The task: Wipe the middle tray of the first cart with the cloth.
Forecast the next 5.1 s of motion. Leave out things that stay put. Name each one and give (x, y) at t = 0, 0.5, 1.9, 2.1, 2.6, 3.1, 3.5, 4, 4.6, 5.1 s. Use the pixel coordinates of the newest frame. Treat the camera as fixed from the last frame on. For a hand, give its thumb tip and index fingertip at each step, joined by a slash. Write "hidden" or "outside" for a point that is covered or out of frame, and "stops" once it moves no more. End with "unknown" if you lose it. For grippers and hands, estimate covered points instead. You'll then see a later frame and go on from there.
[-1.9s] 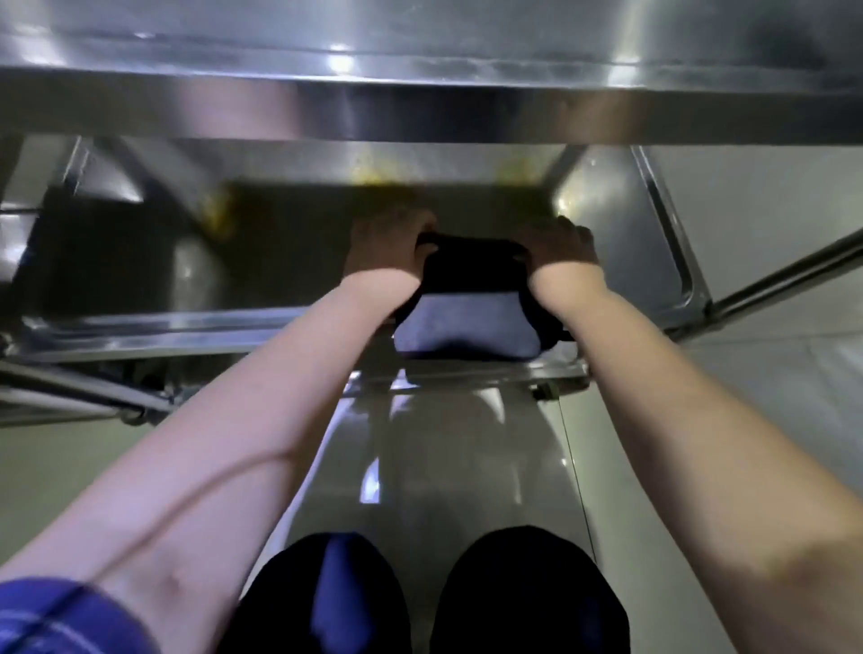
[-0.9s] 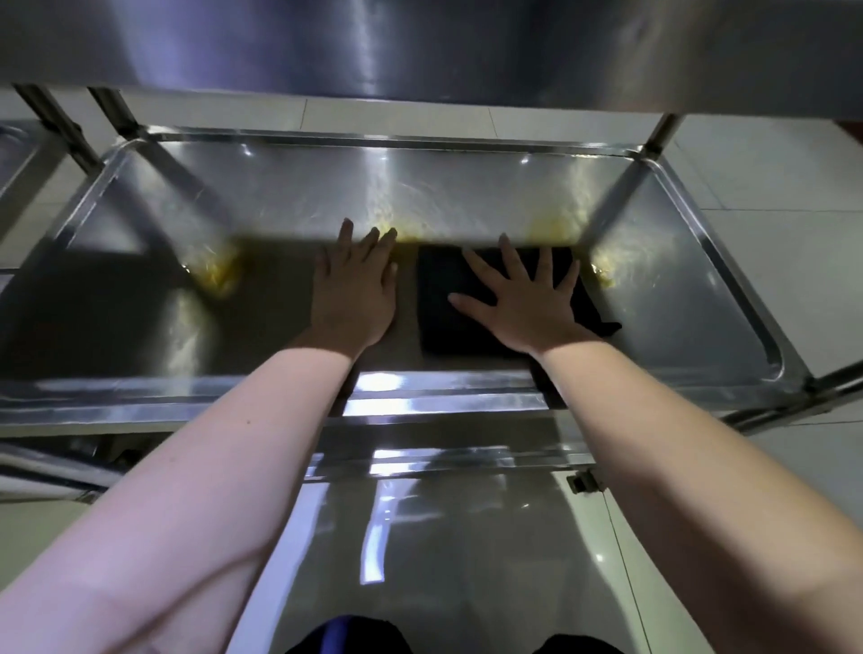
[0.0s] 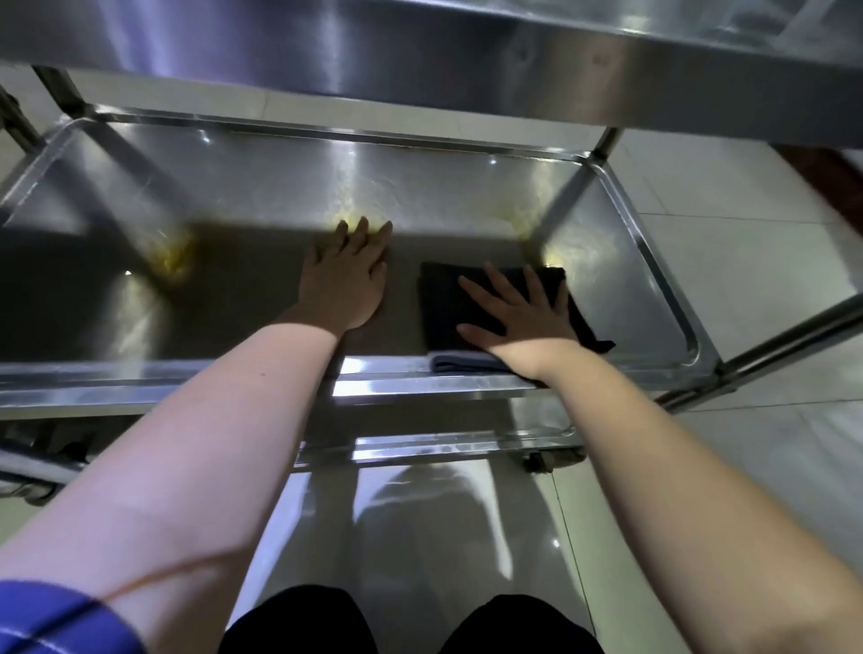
dark folded cloth: (502, 317) (526, 320) (495, 280) (492, 325) (477, 230) (457, 232) (595, 261) (631, 314) (641, 329) (488, 309)
left hand: (381, 261)/(385, 225) (377, 260)/(381, 228) (372, 258)/(372, 223) (375, 261)/(373, 224) (372, 259)/(371, 223) (374, 261)/(371, 224) (377, 261)/(375, 225) (377, 264)/(373, 229) (378, 262)/(373, 229) (369, 262)/(364, 227)
right hand: (473, 329)/(476, 275) (484, 329)/(488, 275) (444, 286)/(455, 241) (437, 346)/(443, 288) (449, 235)/(462, 202) (410, 240)/(421, 204) (543, 253)/(563, 225) (577, 315)/(592, 276) (585, 340)/(599, 294) (432, 317)/(442, 268)

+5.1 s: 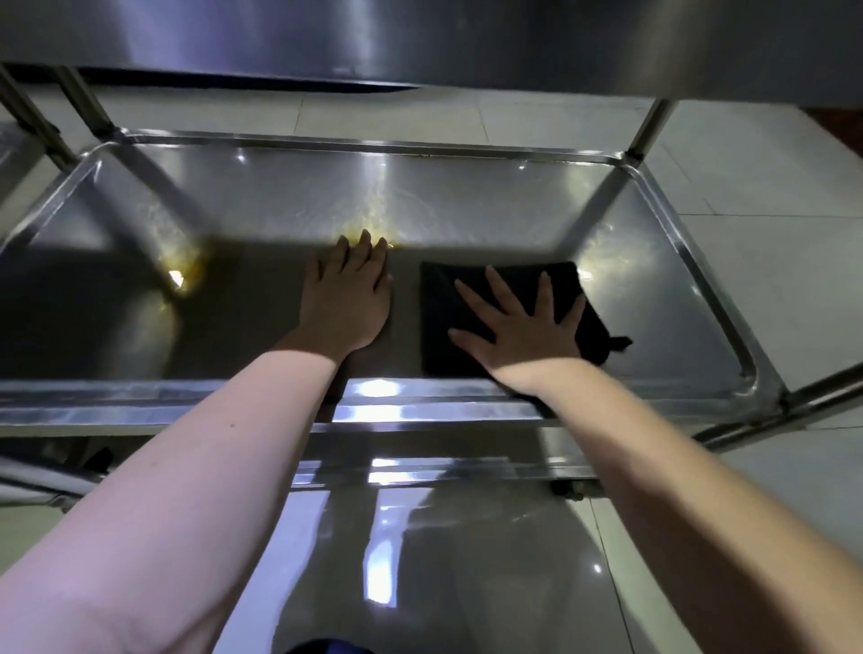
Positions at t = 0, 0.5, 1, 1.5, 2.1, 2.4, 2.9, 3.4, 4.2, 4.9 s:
dark folded cloth: (510, 321) (468, 196) (493, 343) (444, 183) (587, 194) (457, 188) (599, 190) (542, 179) (620, 334) (497, 337)
left hand: (383, 273)/(379, 237) (387, 273)/(383, 235) (387, 273)/(382, 233) (389, 270)/(385, 230) (395, 273)/(391, 232) (394, 271)/(388, 230) (394, 271)/(388, 228) (391, 272)/(386, 230) (396, 275)/(388, 237) (303, 250)/(305, 218)
right hand: (448, 330)/(459, 277) (415, 202)/(434, 175) (451, 359)/(449, 305) (397, 184)/(412, 161) (517, 178)/(543, 160) (417, 196)/(428, 169) (541, 182)/(567, 165) (500, 184)/(516, 159) (573, 347)/(584, 293) (437, 358)/(453, 298)

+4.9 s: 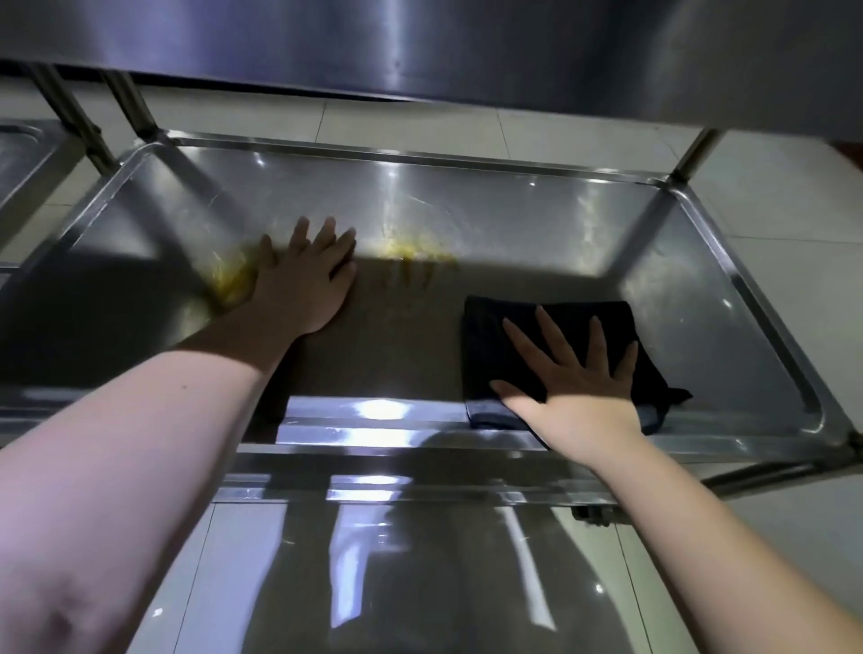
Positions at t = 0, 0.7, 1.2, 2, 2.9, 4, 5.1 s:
dark folded cloth: (560, 364) (471, 191) (462, 350) (443, 251) (450, 296) (613, 275) (589, 371)
right hand: (496, 383)/(510, 320) (414, 193)/(436, 170) (407, 360)/(417, 303) (392, 267)/(409, 226) (394, 304)/(411, 258) (538, 265)/(566, 235) (542, 386)/(555, 329)

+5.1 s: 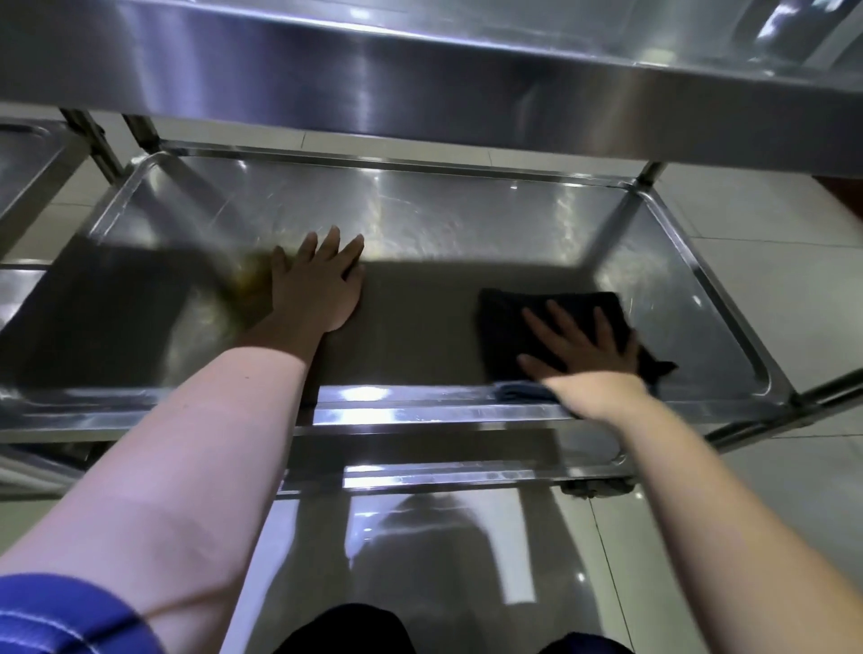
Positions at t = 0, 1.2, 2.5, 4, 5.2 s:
dark folded cloth: (560, 344) (335, 337) (335, 236) (297, 253) (351, 341)
left hand: (357, 263)/(357, 234) (380, 330)/(350, 280) (389, 238)/(368, 201) (343, 257)/(327, 216) (411, 361)/(393, 304)
right hand: (520, 358)/(530, 309) (414, 269)/(410, 245) (409, 270)/(416, 242) (425, 295)/(439, 253) (454, 294)/(457, 260)

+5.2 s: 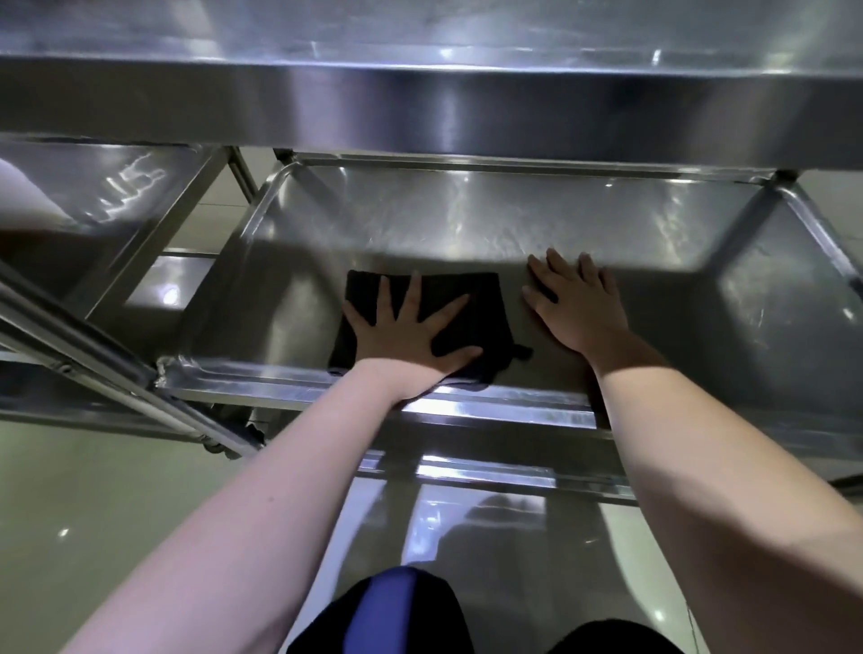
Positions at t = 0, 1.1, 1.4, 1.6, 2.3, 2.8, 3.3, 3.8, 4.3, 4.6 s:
dark folded cloth: (425, 328) (305, 325) (308, 330) (296, 317) (298, 266) (258, 325) (396, 324) (272, 282) (390, 261) (303, 263)
left hand: (478, 351)/(466, 296) (348, 344)/(335, 289) (351, 346)/(336, 289) (341, 326)/(321, 273) (336, 285)/(325, 237) (299, 344)/(290, 284) (453, 352)/(440, 294) (318, 291)/(285, 257) (411, 271)/(391, 230) (344, 274)/(324, 236)
right hand: (528, 290)/(534, 257) (520, 282)/(528, 250) (404, 266)/(408, 238) (406, 269)/(413, 241) (406, 267)/(410, 238) (450, 293)/(455, 265) (518, 296)/(525, 263) (506, 293)/(516, 261) (506, 289)/(516, 256) (525, 287)/(528, 263)

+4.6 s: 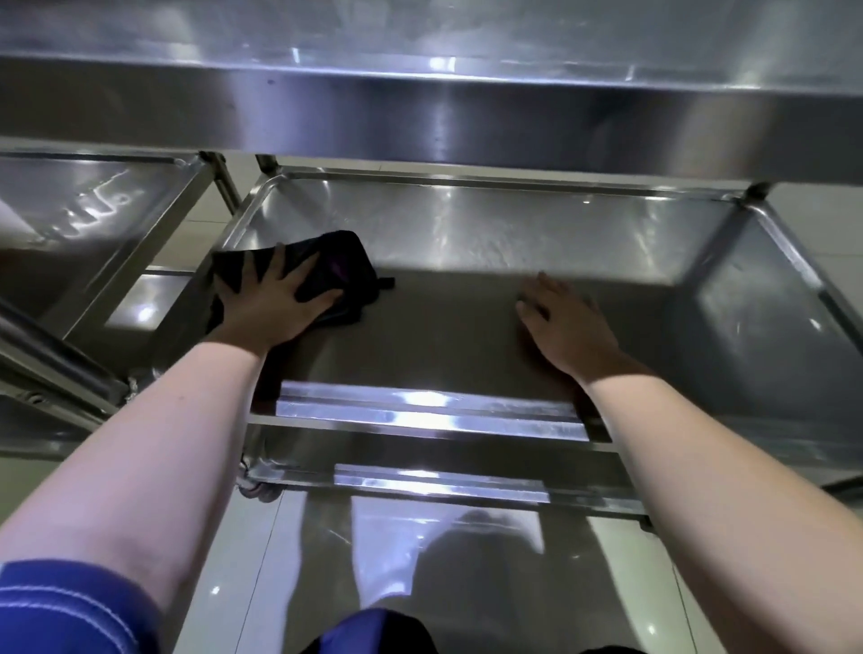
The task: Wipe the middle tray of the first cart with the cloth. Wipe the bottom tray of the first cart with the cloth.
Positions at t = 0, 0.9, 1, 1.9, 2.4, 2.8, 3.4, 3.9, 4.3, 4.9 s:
dark folded cloth: (294, 283) (522, 320) (518, 316) (525, 361) (552, 366) (652, 520) (599, 562) (606, 459) (616, 466) (589, 386)
left hand: (338, 295)/(316, 255) (467, 291)/(465, 261) (439, 303)/(433, 266) (458, 299)/(455, 285) (524, 318)/(517, 301) (646, 487)/(626, 458) (580, 532)/(573, 529) (574, 425)/(562, 402) (538, 425)/(538, 399) (533, 422)/(528, 393)
right hand: (523, 306)/(524, 282) (579, 292)/(581, 261) (487, 303)/(493, 264) (526, 325)/(524, 302) (596, 323)/(598, 306) (735, 504)/(710, 492) (635, 552)/(631, 546) (610, 444)/(617, 413) (585, 477)/(591, 440) (562, 398)/(574, 372)

